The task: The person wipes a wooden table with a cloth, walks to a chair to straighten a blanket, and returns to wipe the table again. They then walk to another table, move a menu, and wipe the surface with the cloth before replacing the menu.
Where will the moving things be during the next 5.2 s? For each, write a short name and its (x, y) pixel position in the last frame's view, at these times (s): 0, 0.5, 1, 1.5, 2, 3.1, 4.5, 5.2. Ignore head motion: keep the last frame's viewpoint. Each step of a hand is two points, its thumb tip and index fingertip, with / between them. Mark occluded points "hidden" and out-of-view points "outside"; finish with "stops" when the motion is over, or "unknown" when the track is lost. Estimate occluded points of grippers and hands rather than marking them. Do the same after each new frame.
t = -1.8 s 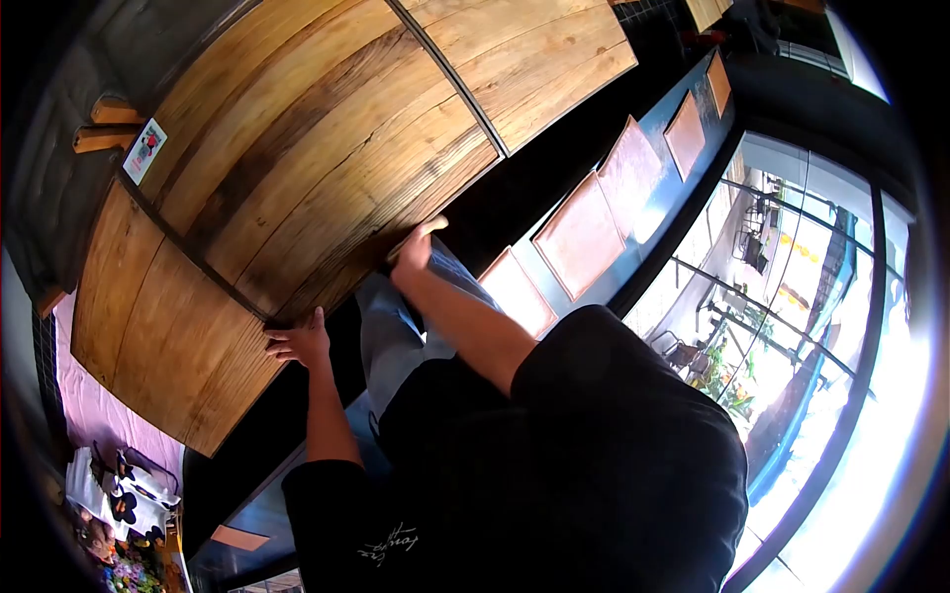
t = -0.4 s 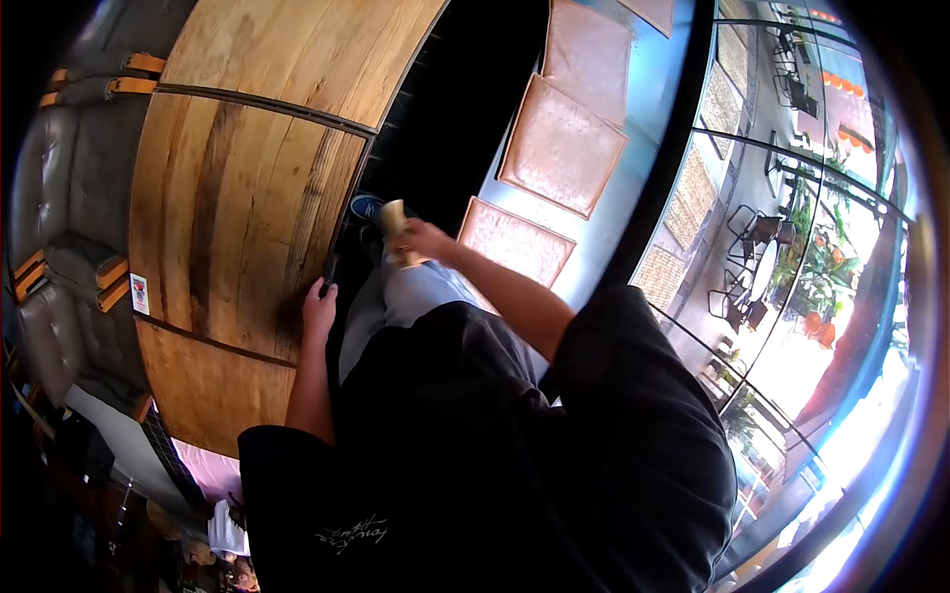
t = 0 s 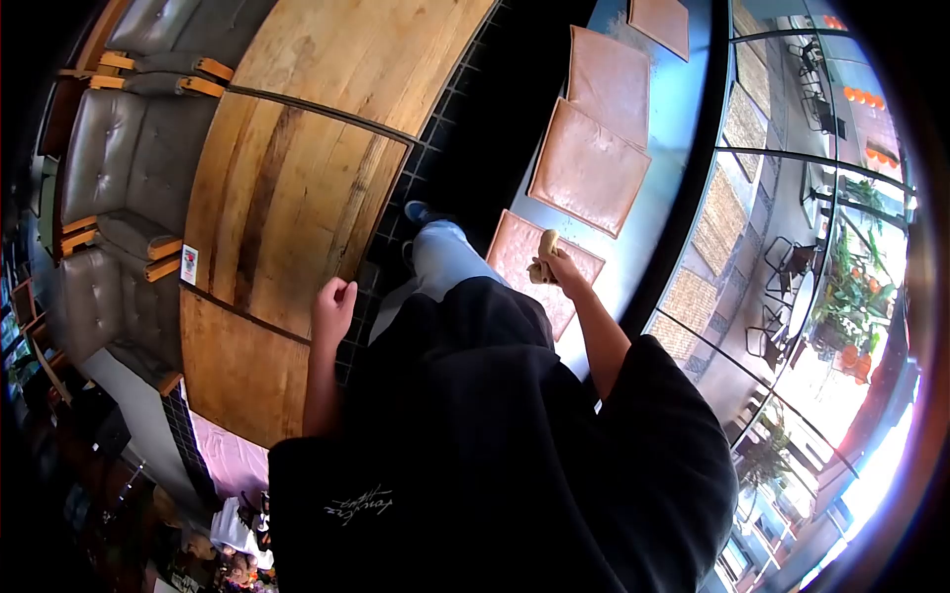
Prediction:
tan cleaning cloth: (545, 256) (584, 212) (492, 51) (376, 82) (340, 64) (256, 44) outside outside
menu stand with wooden base: hidden outside outside outside outside outside outside (335, 38)
left hand: (353, 283)/(346, 293) (477, 148)/(457, 153) (431, 100)/(424, 106) (398, 134)/(374, 135) (408, 117)/(364, 127) (353, 92)/(299, 96) outside (319, 74)/(304, 60)
right hand: (539, 254)/(537, 254) (576, 213)/(577, 217) (492, 57)/(487, 55) (402, 87)/(377, 86) (358, 67)/(338, 63) (260, 47)/(253, 39) outside outside

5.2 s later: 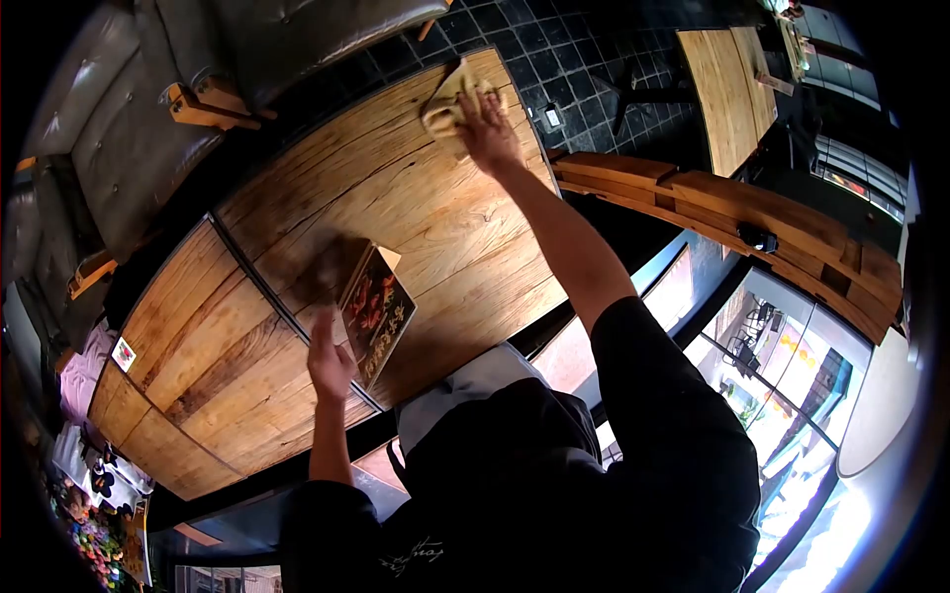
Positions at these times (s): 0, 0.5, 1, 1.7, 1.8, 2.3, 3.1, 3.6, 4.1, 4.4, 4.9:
tan cleaning cloth: (453, 107) (425, 187) (408, 98) (522, 84) (533, 116) (564, 236) (436, 287) (476, 237) (281, 298) (512, 152) (357, 360)
menu stand with wooden base: (376, 308) (376, 311) (376, 311) (376, 311) (376, 311) (376, 311) (376, 307) (347, 320) (308, 422) (338, 418) (328, 446)
left hand: (334, 339)/(325, 307) (344, 317)/(298, 258) (343, 316)/(300, 256) (337, 317)/(299, 257) (337, 316)/(299, 258) (339, 320)/(296, 260) (371, 350)/(341, 301) (334, 367)/(322, 347) (313, 464)/(310, 453) (339, 453)/(339, 443) (335, 481)/(333, 472)
right hand: (456, 131)/(460, 98) (428, 213)/(430, 179) (401, 132)/(398, 95) (509, 91)/(514, 89) (528, 115)/(532, 118) (553, 244)/(560, 233) (439, 327)/(431, 298) (463, 274)/(465, 239) (305, 313)/(288, 291) (492, 174)/(509, 144) (382, 370)/(368, 351)

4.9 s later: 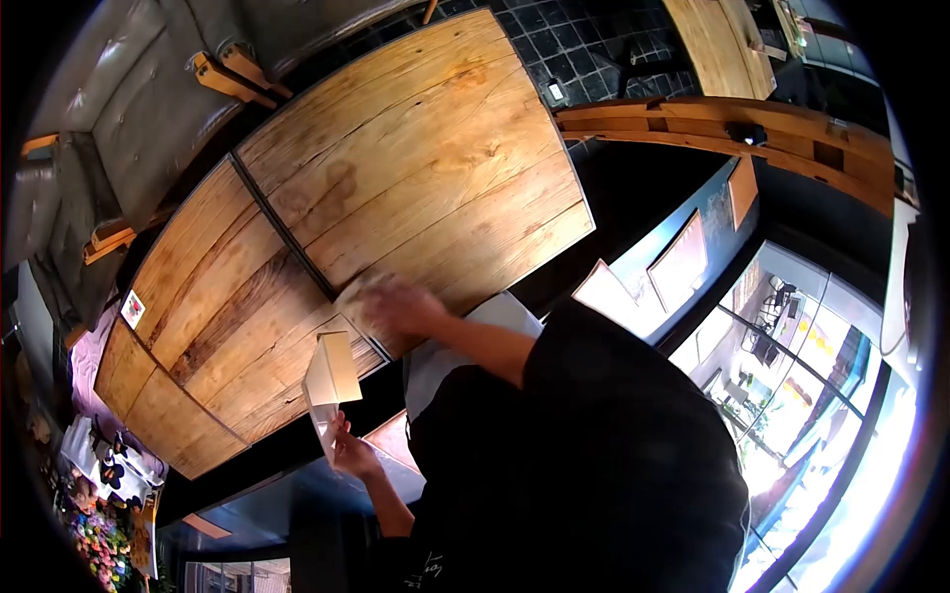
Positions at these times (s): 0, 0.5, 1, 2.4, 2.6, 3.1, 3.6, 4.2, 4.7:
tan cleaning cloth: (365, 301) (465, 237) (528, 253) (524, 95) (502, 55) (574, 188) (522, 267) (347, 410) (337, 473)
menu stand with wooden base: (330, 382) (345, 397) (340, 364) (495, 174) stops
left hand: (335, 423)/(334, 416) (344, 431)/(345, 423) (339, 397)/(342, 392) (437, 224)/(400, 178) (437, 225)/(401, 179) (434, 232)/(401, 183) (398, 368)/(375, 342) (383, 429)/(372, 414) (353, 478)/(326, 473)
right hand: (391, 312)/(377, 291) (459, 273)/(462, 243) (509, 270)/(531, 251) (515, 86)/(525, 76) (491, 53)/(506, 36) (565, 194)/(567, 183) (496, 279)/(507, 265) (351, 414)/(354, 405) (335, 481)/(333, 471)

